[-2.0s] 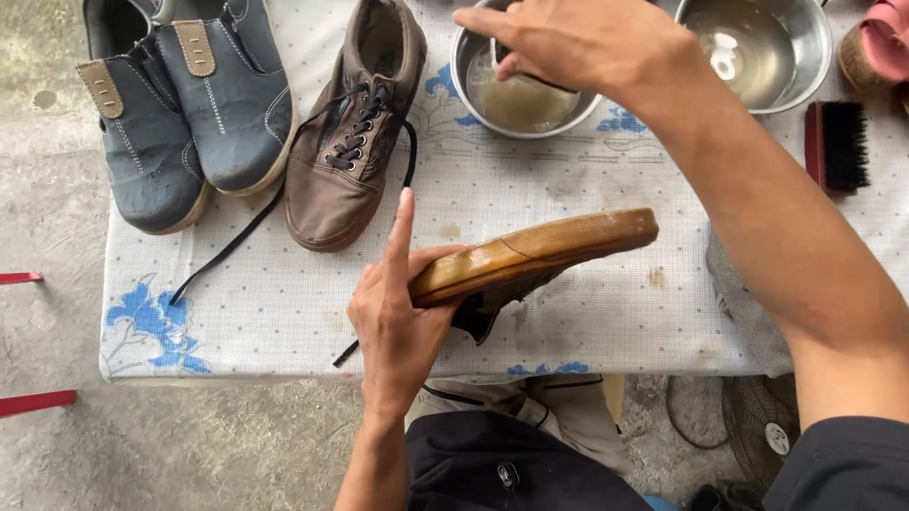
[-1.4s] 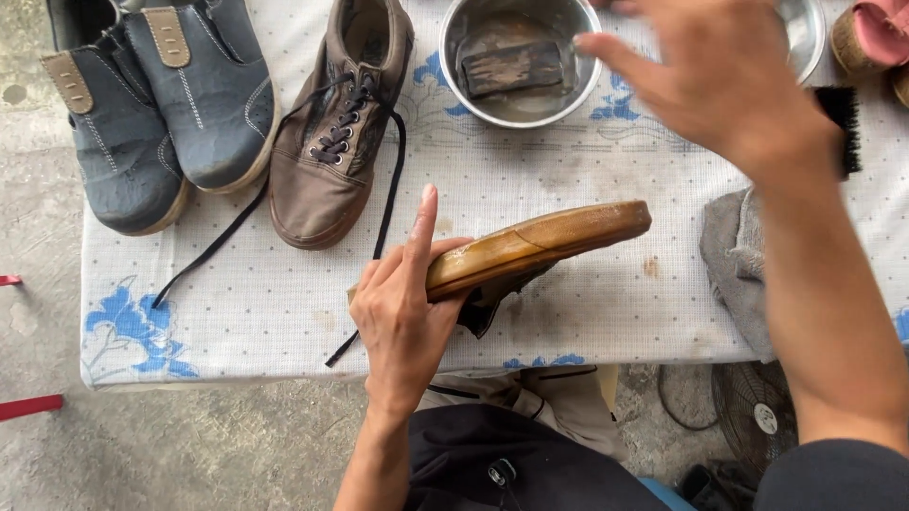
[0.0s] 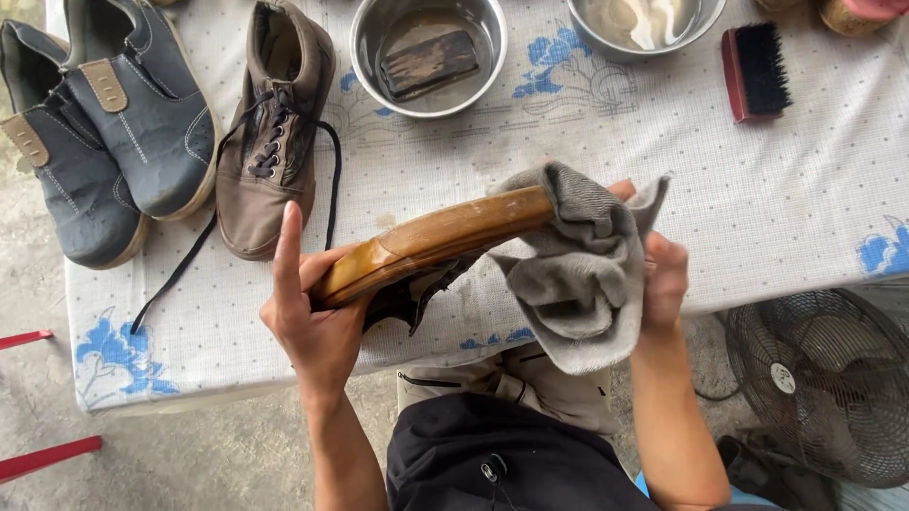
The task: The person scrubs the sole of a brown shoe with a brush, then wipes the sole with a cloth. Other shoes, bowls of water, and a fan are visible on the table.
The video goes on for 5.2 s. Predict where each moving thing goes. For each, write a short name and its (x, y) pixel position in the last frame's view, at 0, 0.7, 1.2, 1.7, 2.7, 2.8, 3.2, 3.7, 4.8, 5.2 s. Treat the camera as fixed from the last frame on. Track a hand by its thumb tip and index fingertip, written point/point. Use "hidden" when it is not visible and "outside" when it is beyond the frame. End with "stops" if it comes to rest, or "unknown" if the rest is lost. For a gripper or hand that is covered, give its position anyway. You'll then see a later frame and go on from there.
brown sneaker with gum sole, unlaced: (426, 255) (436, 245) (445, 240) (430, 248) (348, 281) (319, 287) (316, 290) (394, 260) (429, 249) (388, 265)
gray cloth: (579, 267) (520, 274) (500, 256) (448, 246) (278, 271) (256, 269) (272, 283) (389, 242) (528, 259) (447, 222)
left hand: (387, 264)/(287, 208) (398, 255)/(312, 200) (411, 253)/(351, 196) (388, 273)/(360, 186) (382, 266)/(215, 237) (379, 290)/(198, 247) (368, 255)/(206, 251) (399, 256)/(236, 227) (439, 258)/(287, 195) (338, 266)/(281, 191)
right hand: (634, 220)/(594, 183) (529, 220)/(526, 218) (540, 207)/(552, 160) (474, 233)/(495, 177) (386, 233)/(343, 236) (357, 238)/(327, 243) (398, 260)/(340, 258) (501, 198)/(454, 211) (551, 240)/(567, 155) (420, 288)/(407, 206)

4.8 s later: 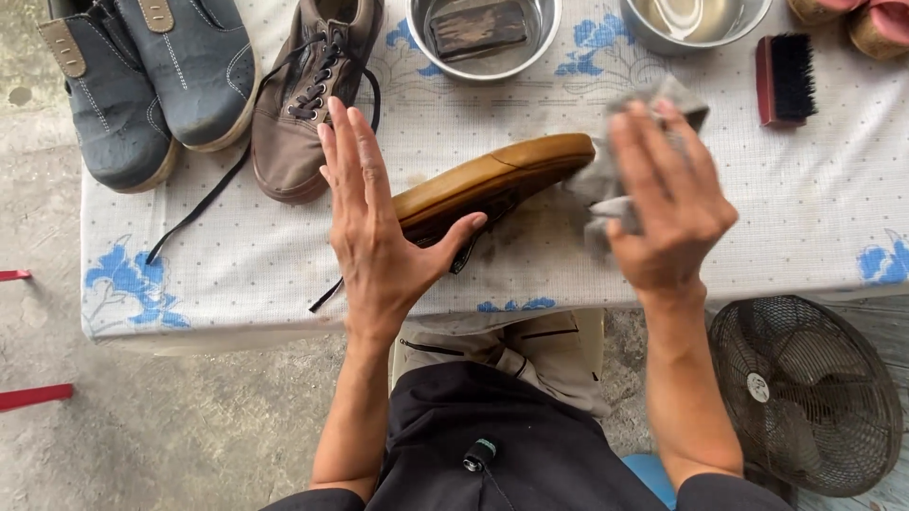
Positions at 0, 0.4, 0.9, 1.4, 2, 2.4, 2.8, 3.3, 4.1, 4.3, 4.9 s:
brown sneaker with gum sole, unlaced: (476, 196) (439, 203) (465, 195) (486, 187) (502, 180) (504, 176) (502, 174) (478, 180) (479, 167) (480, 170) (467, 178)
gray cloth: (622, 173) (540, 155) (545, 162) (610, 196) (724, 206) (683, 229) (694, 229) (637, 168) (608, 198) (607, 160) (568, 176)
left hand: (480, 208)/(349, 120) (392, 196)/(342, 117) (430, 181)/(371, 106) (437, 173)/(383, 99) (433, 164)/(375, 91) (439, 168)/(378, 97) (441, 171)/(380, 99) (438, 162)/(386, 93) (432, 146)/(381, 79) (433, 153)/(385, 83) (439, 152)/(381, 85)
right hand: (599, 196)/(623, 118) (461, 233)/(457, 153) (542, 213)/(547, 137) (586, 159)/(600, 129) (767, 167)/(682, 148) (719, 201)/(722, 148) (721, 184)/(744, 140) (513, 183)/(508, 139) (614, 159)/(615, 132) (621, 138)/(639, 95) (573, 163)/(585, 135)

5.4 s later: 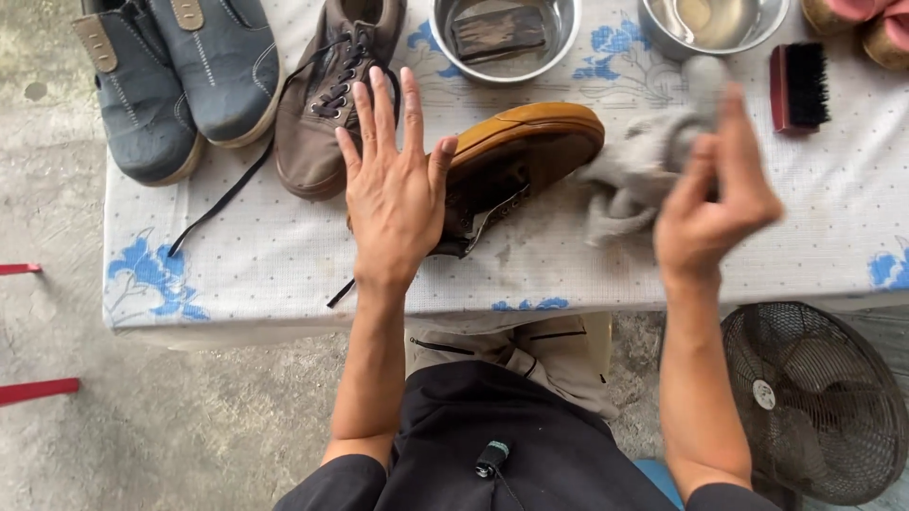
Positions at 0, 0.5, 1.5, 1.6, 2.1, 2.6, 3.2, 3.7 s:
brown sneaker with gum sole, unlaced: (490, 170) (490, 166) (471, 184) (488, 174) (520, 112) (571, 71) (625, 164) (567, 146)
gray cloth: (646, 163) (621, 196) (806, 246) stops
left hand: (455, 140)/(406, 72) (451, 137)/(404, 69) (343, 139)/(357, 68) (298, 154)/(310, 82) (429, 133)/(424, 89) (438, 48)/(462, 38) (479, 159)/(506, 156) (520, 186)/(543, 149)
right hand: (699, 139)/(714, 95) (636, 157)/(621, 152) (534, 133)/(519, 96) (552, 123)/(541, 96) (671, 88)/(594, 135) (711, 163)/(693, 60) (821, 131)/(739, 104) (696, 122)/(733, 68)

